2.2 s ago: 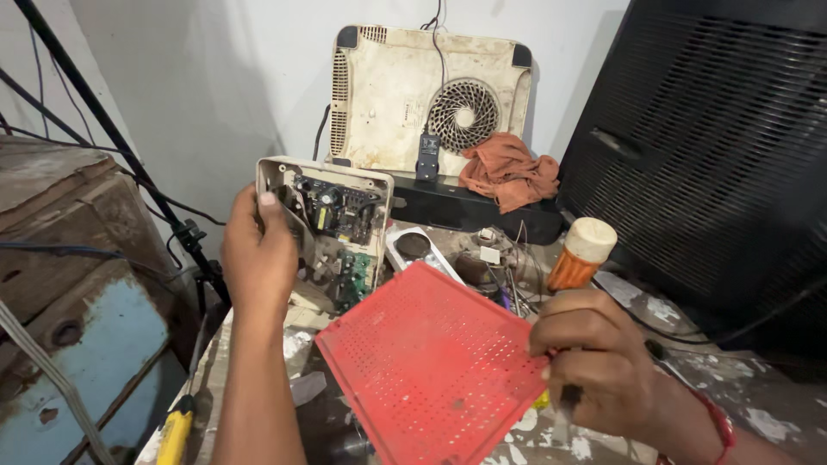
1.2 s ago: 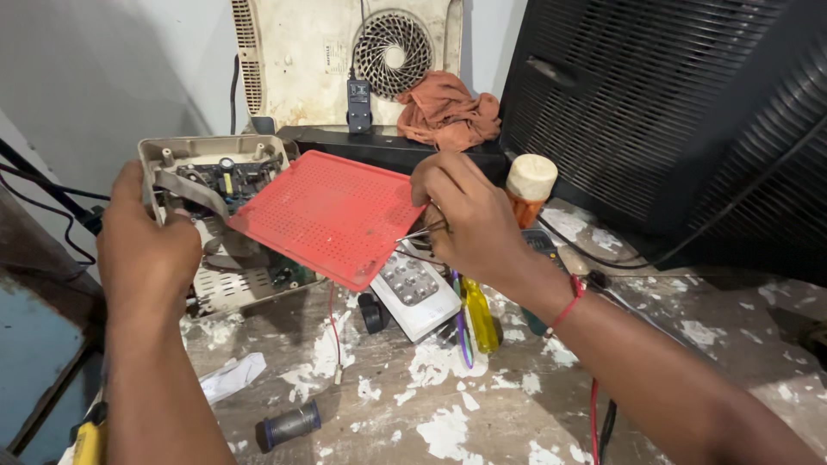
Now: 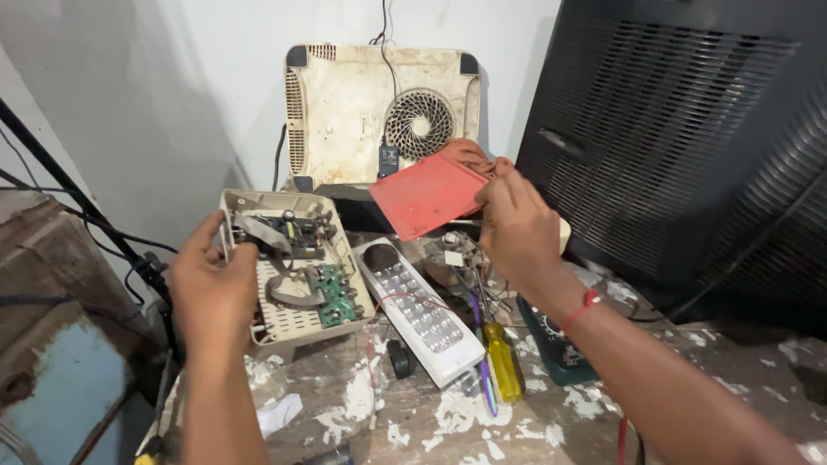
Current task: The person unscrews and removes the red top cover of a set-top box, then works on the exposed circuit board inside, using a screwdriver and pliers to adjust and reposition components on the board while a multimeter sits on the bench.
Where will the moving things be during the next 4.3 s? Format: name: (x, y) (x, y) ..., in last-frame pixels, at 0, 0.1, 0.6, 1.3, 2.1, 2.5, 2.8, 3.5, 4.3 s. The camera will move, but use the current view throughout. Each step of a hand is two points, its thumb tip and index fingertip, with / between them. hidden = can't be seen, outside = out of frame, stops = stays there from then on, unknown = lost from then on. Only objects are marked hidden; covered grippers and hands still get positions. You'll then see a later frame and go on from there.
red perforated cover: (426, 195) (429, 193) (419, 208) (440, 142) (404, 195) stops
open beige set-top box with circuit boards: (295, 267) (299, 265) (314, 266) (313, 264) (310, 269) (309, 262) (313, 261) (313, 275) (306, 332)
white LED emergency lamp: (416, 310) (416, 310) (416, 310) (416, 310) (416, 310) (416, 310) (416, 310) (416, 310) (416, 285)
metal tweezers: (484, 231) (480, 230) (460, 225) (492, 163) (453, 180) (430, 190) (385, 239) (391, 246) hidden
left hand: (249, 245)/(221, 212) (252, 246)/(222, 212) (269, 245)/(242, 208) (269, 247)/(241, 212) (268, 246)/(240, 211) (261, 243)/(234, 209) (261, 243)/(235, 212) (238, 243)/(226, 210) (239, 298)/(231, 253)
right hand: (492, 207)/(487, 198) (484, 209)/(477, 200) (479, 236)/(475, 220) (472, 174)/(484, 161) (460, 212)/(475, 202) (436, 206)/(435, 199) (387, 244)/(394, 248) (409, 256)/(416, 277) (431, 325)/(450, 283)

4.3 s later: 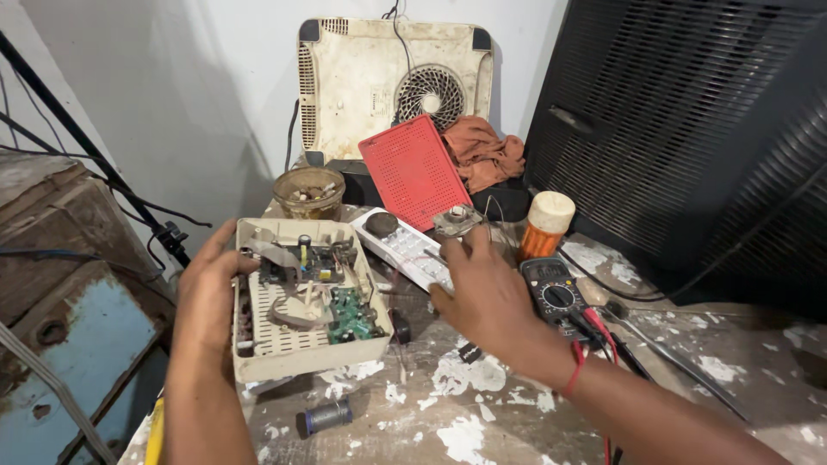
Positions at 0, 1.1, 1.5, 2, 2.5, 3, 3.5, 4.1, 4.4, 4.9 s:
open beige set-top box with circuit boards: (309, 296) (359, 312) (363, 312) (367, 316) (369, 328) stops
blue spool of solder wire: (324, 417) (324, 417) (324, 417) (324, 417) (316, 416) (333, 291) (623, 304) (674, 350) (696, 356) (676, 349)
metal tweezers: hidden (517, 256) (503, 255) (481, 252) (414, 271) (346, 290) (639, 295) (656, 338) (685, 344) (625, 306)
left hand: (247, 262)/(241, 221) (297, 287)/(283, 252) (307, 299)/(268, 266) (290, 302)/(262, 281) (240, 347)/(237, 323) (325, 312)/(330, 292) (586, 346)/(590, 321) (633, 353)/(634, 340) (635, 356)/(635, 337) (609, 319)/(602, 317)
right hand: (430, 295)/(450, 257) (511, 273)/(529, 245) (494, 270)/(525, 238) (447, 275)/(492, 249) (317, 436)/(325, 404) (330, 310)/(346, 294) (620, 311)/(609, 291) (662, 358)/(668, 323) (677, 357)/(693, 312) (637, 326)/(623, 292)

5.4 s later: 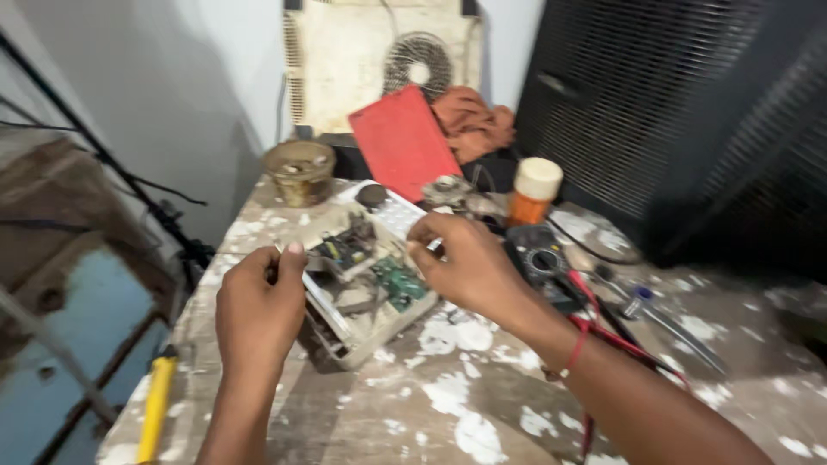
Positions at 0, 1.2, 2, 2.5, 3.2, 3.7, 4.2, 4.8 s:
open beige set-top box with circuit boards: (362, 282) (386, 342) (368, 332) (363, 330) (362, 330) stops
left hand: (298, 246)/(294, 273) (277, 273)/(268, 275) (296, 290)/(287, 280) (295, 287)/(289, 267) (309, 265)/(313, 257) (305, 262)/(307, 258) (301, 263)/(305, 256) (308, 261)/(308, 251)
right hand: (408, 247)/(411, 237) (435, 283)/(417, 270) (413, 238)/(423, 214) (398, 268)/(400, 259) (405, 271)/(405, 263) (367, 321)/(368, 300) (350, 317)/(352, 303) (350, 310)/(344, 297)

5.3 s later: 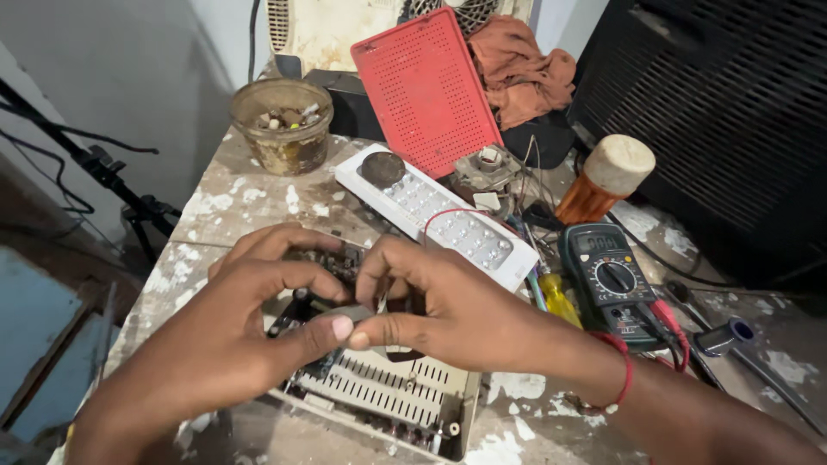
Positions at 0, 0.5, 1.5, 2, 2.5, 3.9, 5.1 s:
open beige set-top box with circuit boards: (372, 355) (361, 354) (356, 332) (362, 332) (363, 338) (369, 341) (369, 341)
purple toothbrush: hidden hidden hidden hidden hidden (551, 320) (588, 281)
left hand: (345, 337)/(329, 320) (324, 341)/(307, 322) (309, 300)/(290, 266) (303, 315)/(294, 280) (298, 329)/(300, 320) (418, 245)/(394, 234) (349, 227)/(328, 213)
right hand: (357, 340)/(368, 305) (386, 377)/(361, 298) (411, 308)/(402, 281) (404, 308)/(397, 279) (406, 324)/(391, 298) (554, 302)/(571, 286) (610, 303)/(634, 295)

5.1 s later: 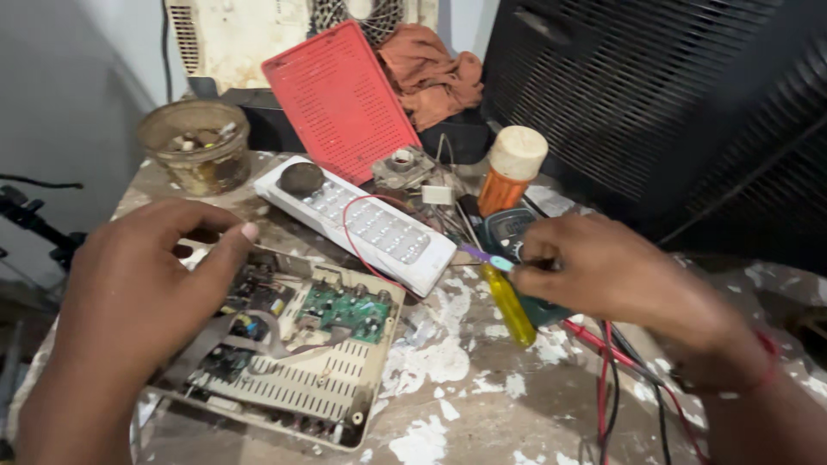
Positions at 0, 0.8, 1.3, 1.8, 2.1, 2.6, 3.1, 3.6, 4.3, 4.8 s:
open beige set-top box with circuit boards: (278, 342) (278, 342) (271, 344) (275, 348) (280, 354) (273, 351) (262, 347) (262, 344) (242, 344) (309, 330)
purple toothbrush: (495, 261) (379, 257) (325, 291) (302, 292) (313, 293) (341, 306) (332, 310) (332, 324) (381, 286) (453, 240)
left hand: (250, 235)/(231, 225) (246, 295)/(252, 293) (244, 329)/(245, 340) (254, 316)/(247, 331) (261, 304)/(245, 309) (245, 311)/(206, 287) (236, 332)/(208, 298) (225, 334)/(205, 314) (239, 276)/(202, 290) (331, 287)/(299, 287)
right hand: (514, 278)/(538, 269) (401, 276)/(396, 249) (362, 315)/(338, 289) (330, 304)/(328, 291) (333, 308)/(320, 285) (364, 321)/(335, 294) (357, 329)/(333, 308) (356, 340)/(333, 320) (418, 285)/(406, 268) (479, 293)/(478, 274)

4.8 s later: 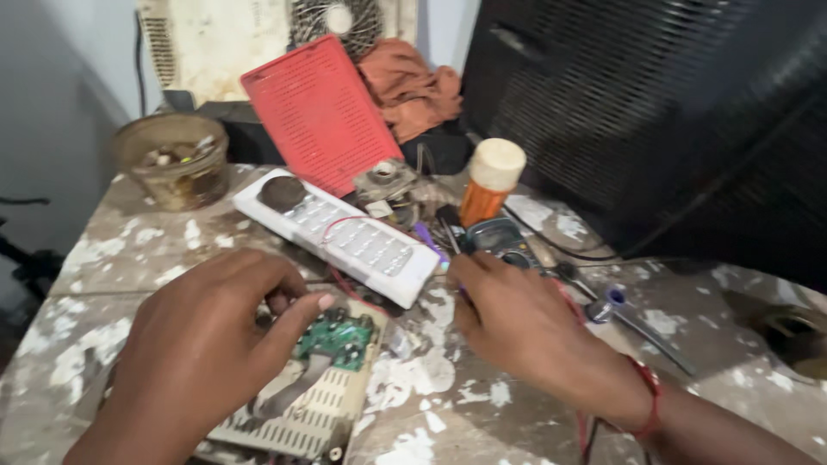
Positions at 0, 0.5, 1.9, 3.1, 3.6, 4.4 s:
open beige set-top box with circuit boards: (291, 381) (291, 381) (291, 381) (251, 369) (230, 373) (240, 375)
purple toothbrush: (437, 252) (458, 305) stops
grey toothbrush: (646, 336) (646, 336) (587, 243) (315, 333) (320, 378) (279, 392)
left hand: (316, 304)/(283, 305) (488, 320)/(454, 312) (467, 190)/(459, 203) (219, 261)/(182, 267) (212, 260)/(190, 265) (229, 330)/(224, 314)
right hand: (464, 304)/(462, 285) (643, 301)/(635, 287) (618, 251)/(611, 260) (356, 338)/(354, 320) (370, 365)/(366, 348) (326, 406)/(319, 379)

